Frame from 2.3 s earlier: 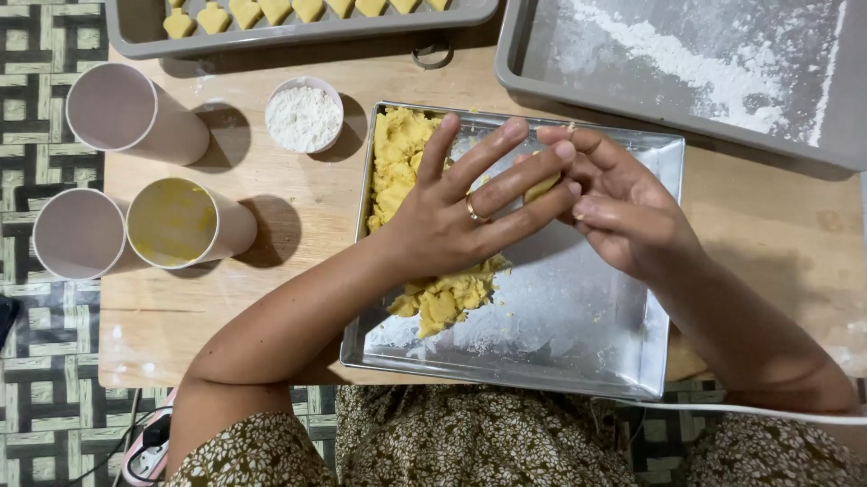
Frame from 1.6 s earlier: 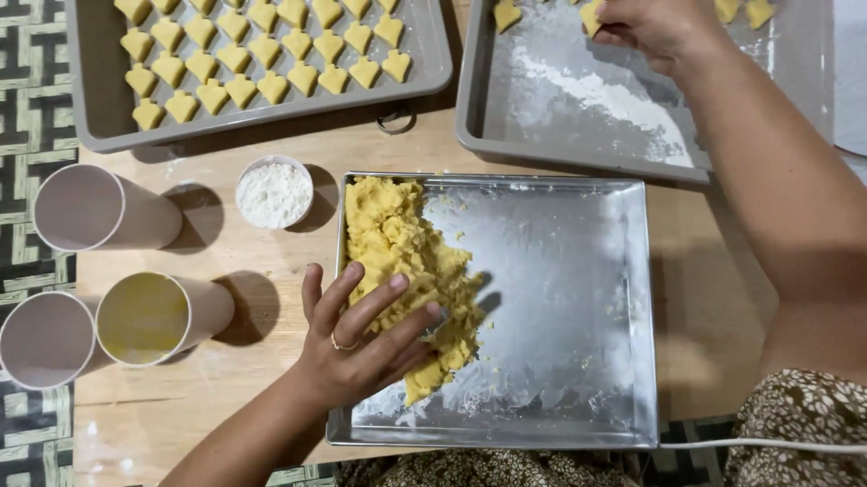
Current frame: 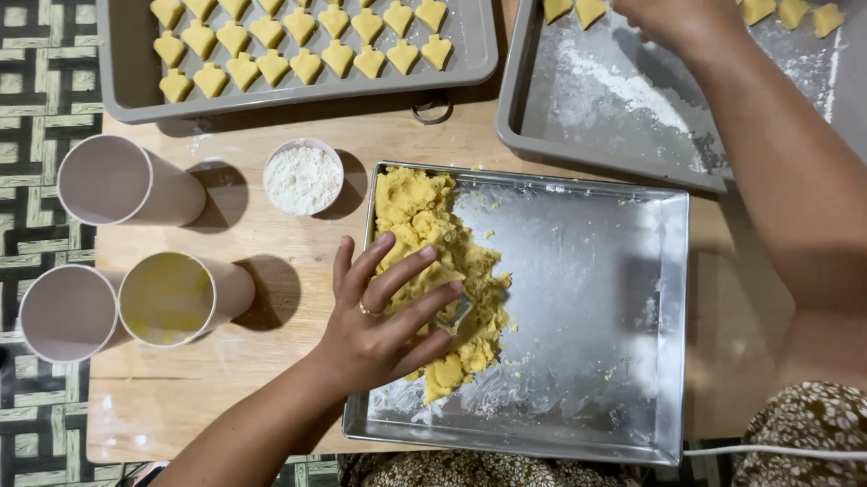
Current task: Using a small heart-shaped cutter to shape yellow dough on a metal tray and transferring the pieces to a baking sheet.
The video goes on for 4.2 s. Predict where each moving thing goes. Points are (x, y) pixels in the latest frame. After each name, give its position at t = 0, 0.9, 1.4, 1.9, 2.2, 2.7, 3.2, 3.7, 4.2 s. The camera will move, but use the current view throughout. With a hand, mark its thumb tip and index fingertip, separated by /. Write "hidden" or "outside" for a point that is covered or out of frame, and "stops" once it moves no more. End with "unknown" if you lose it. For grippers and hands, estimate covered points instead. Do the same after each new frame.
small metal cookie cutter: (454, 311) (487, 342) (518, 370) stops
small lump of yellow dough: hidden hidden hidden hidden hidden hidden hidden (459, 272) (510, 261)
left hand: (457, 325)/(456, 288) (546, 313)/(561, 284) (372, 260)/(361, 216) (371, 259)/(367, 217) (378, 253)/(376, 217) (379, 249)/(375, 214) stops
right hand: (603, 9)/outside (606, 253)/(611, 225) (537, 289)/(517, 245) (428, 338)/(405, 267) (427, 324)/(411, 266) (439, 326)/(414, 275) (467, 298)/(434, 274) (458, 305)/(448, 295) (517, 292)/(501, 252)

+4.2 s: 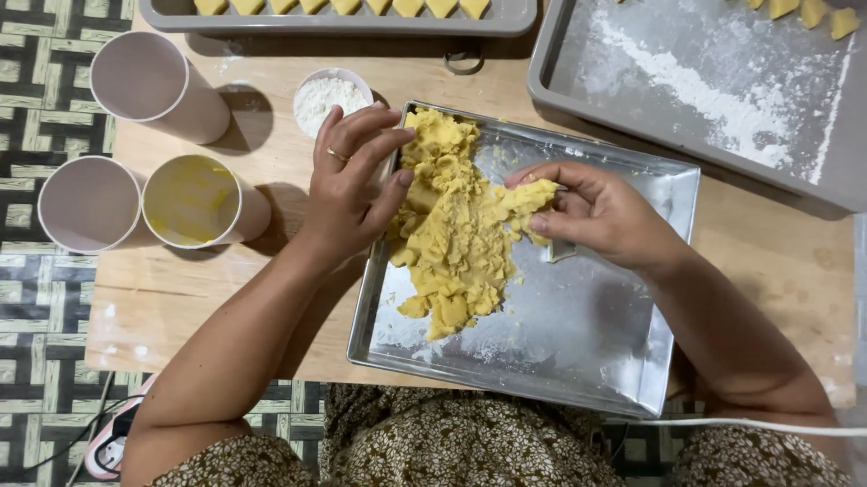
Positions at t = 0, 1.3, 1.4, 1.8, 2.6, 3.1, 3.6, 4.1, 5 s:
small lump of yellow dough: (531, 200) (493, 239) (488, 240) (491, 247) (541, 254) (596, 188) (578, 199) stops
right hand: (534, 230)/(523, 191) (494, 252)/(484, 247) (494, 251)/(482, 250) (490, 268)/(476, 238) (539, 259)/(518, 246) (613, 200)/(602, 173) (597, 220)/(581, 206) (576, 217)/(573, 184) (578, 235)/(572, 174)

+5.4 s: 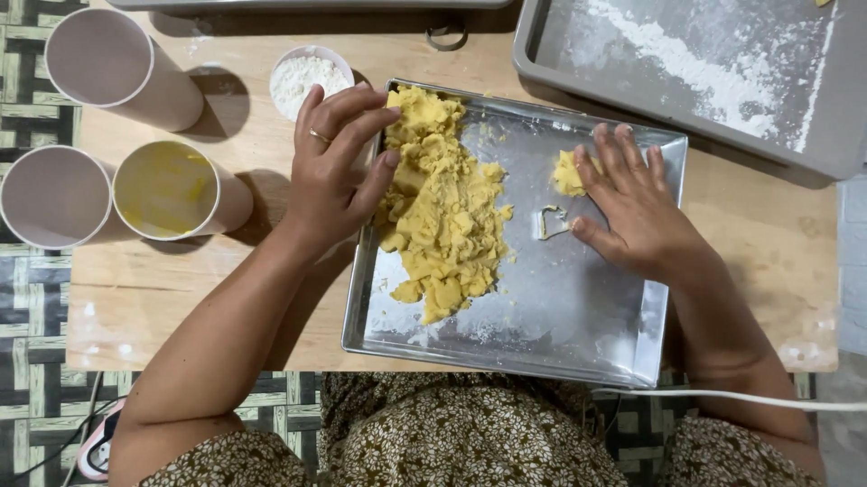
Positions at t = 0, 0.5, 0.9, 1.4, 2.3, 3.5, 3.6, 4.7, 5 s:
right hand: (572, 218)/(579, 146) (568, 220)/(575, 141) (589, 194)/(600, 132) (565, 192)/(564, 151) (601, 187)/(590, 160) (575, 220)/(592, 157) (572, 219)/(591, 149) (563, 225)/(574, 155) (565, 219)/(592, 139)

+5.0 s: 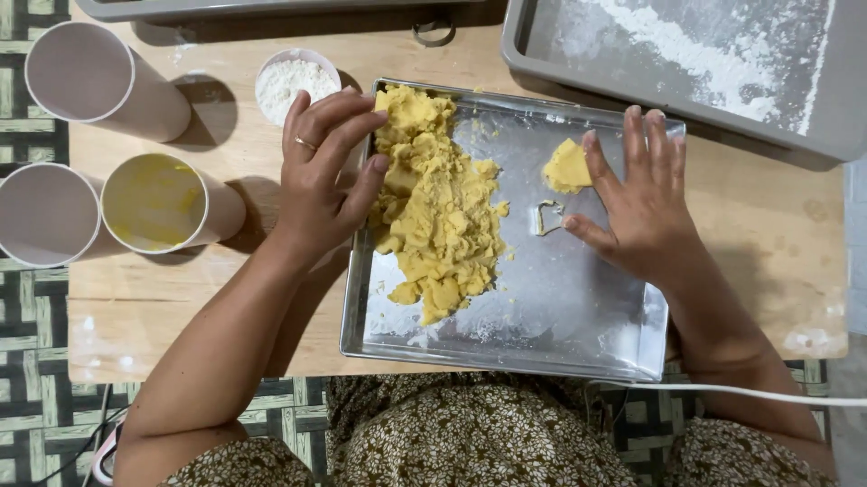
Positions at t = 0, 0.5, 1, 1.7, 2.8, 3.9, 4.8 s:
small metal cookie cutter: (549, 216) (549, 216) (549, 216) (549, 216) (556, 221) (577, 162) (571, 166)
right hand: (563, 214)/(588, 131) (574, 207)/(594, 140) (554, 222)/(579, 141) (563, 222)/(579, 133) (560, 225)/(542, 206) (583, 180)/(585, 136) (576, 180)/(561, 159)

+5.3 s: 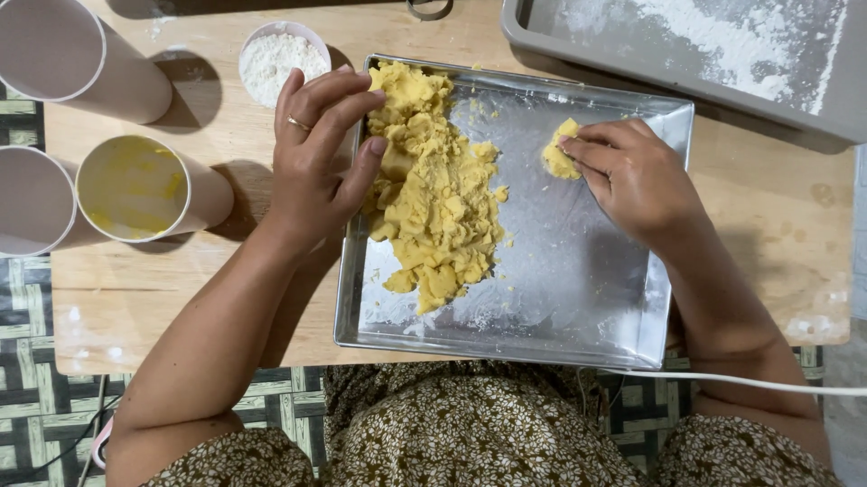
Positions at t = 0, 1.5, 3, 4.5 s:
right hand: (574, 163)/(560, 144) (577, 162)/(570, 146) (580, 194)/(605, 102) (571, 188)/(602, 91)

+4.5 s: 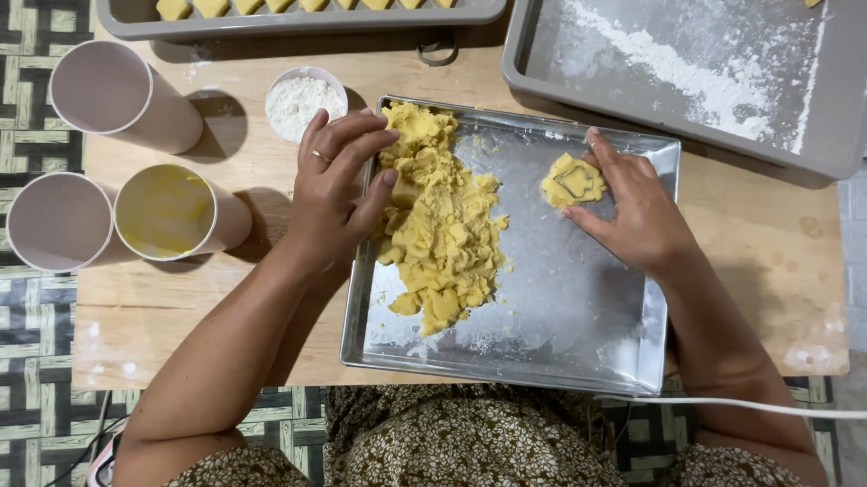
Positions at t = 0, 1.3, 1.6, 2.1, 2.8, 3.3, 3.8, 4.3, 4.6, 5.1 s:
small metal cookie cutter: (576, 181) (576, 181) (572, 182) (569, 187) (565, 181) (572, 179) (573, 176) (570, 180) (568, 180) (559, 191)
small lump of yellow dough: (572, 181) (569, 186) (566, 187) (554, 192) (529, 180) (541, 176) (541, 174) (536, 176) (533, 174) (521, 183)
right hand: (568, 217)/(593, 129) (585, 233)/(605, 166) (579, 229)/(593, 171) (553, 249)/(565, 177) (536, 193)/(529, 130) (569, 195)/(579, 125) (560, 190)/(568, 118) (557, 190)/(552, 127) (553, 188)/(543, 138) (537, 195)/(534, 148)

